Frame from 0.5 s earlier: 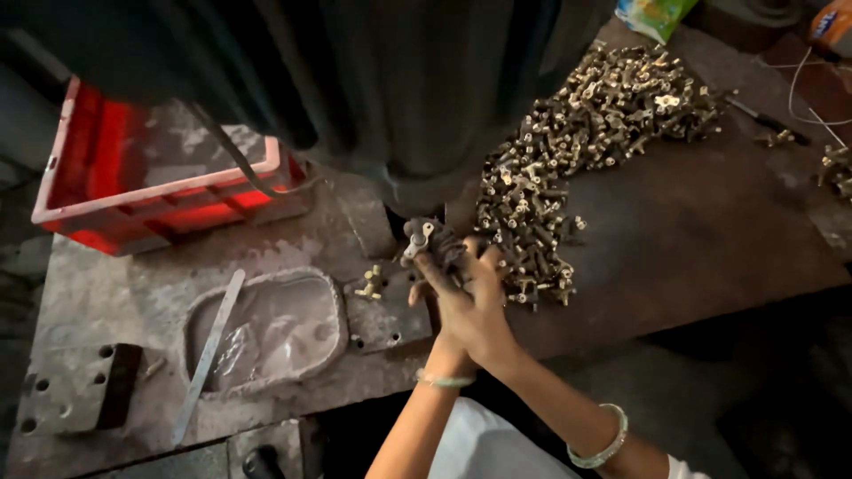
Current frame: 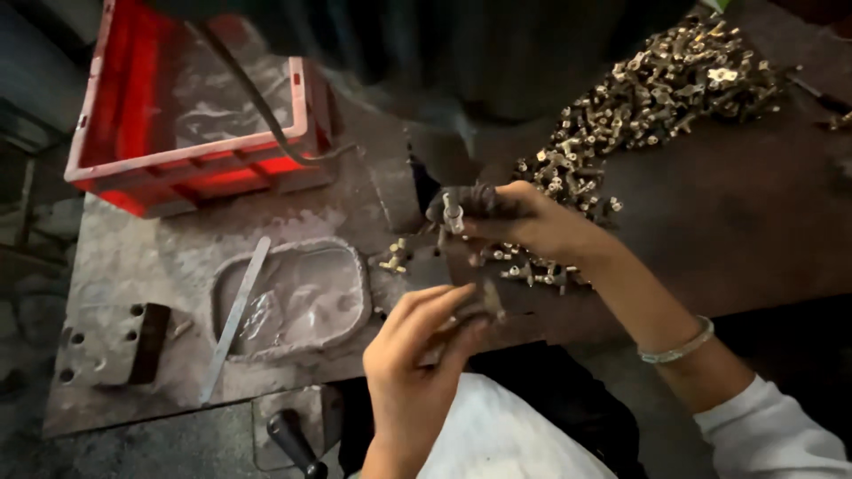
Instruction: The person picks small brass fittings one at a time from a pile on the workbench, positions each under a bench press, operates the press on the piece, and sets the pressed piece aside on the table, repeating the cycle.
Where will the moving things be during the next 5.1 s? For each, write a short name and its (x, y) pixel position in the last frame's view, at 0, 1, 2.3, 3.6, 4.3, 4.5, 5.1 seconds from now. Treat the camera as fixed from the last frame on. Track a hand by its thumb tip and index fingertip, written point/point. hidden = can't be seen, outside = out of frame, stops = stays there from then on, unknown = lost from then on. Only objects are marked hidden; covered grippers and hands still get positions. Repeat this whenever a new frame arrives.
small brass fitting: (453, 214) (462, 207) (454, 210) (451, 265) hidden hidden hidden
small brass fitting: (485, 303) (419, 286) (419, 286) (419, 286) (452, 257) (471, 219) (454, 217)
left hand: (477, 331)/(469, 296) (389, 313)/(391, 293) (391, 269)/(375, 255) (385, 287)/(392, 254) (450, 286)/(437, 258) (459, 243)/(450, 216) (509, 306)/(506, 289)
right hand: (465, 228)/(441, 218) (462, 232)/(449, 217) (462, 232)/(449, 217) (477, 300)/(468, 293) (468, 285)/(460, 271) (474, 248)/(466, 240) (468, 234)/(453, 233)

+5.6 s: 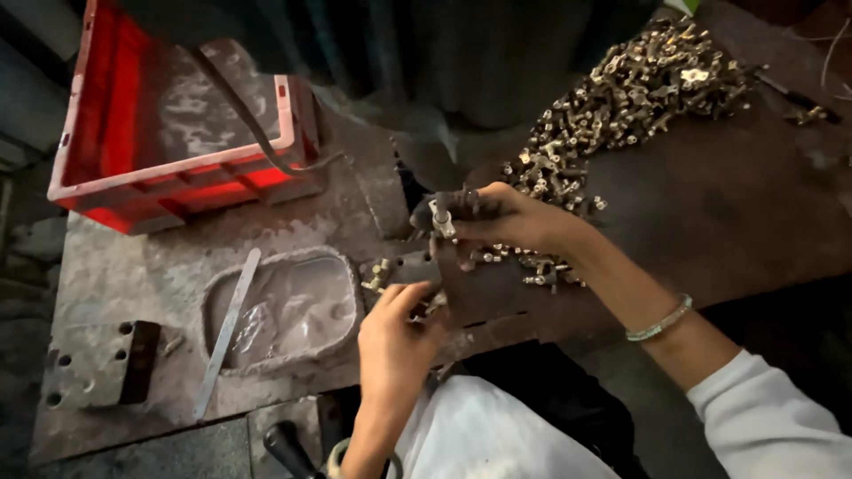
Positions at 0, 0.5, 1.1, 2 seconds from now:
small brass fitting: (430, 306) (407, 291) stops
left hand: (447, 312)/(433, 281) (544, 279)/(544, 257) (506, 273)/(504, 265) (328, 320)/(326, 309)
right hand: (453, 233)/(439, 237) (433, 245)/(426, 240) (448, 241)/(439, 224) (441, 239)/(427, 223)

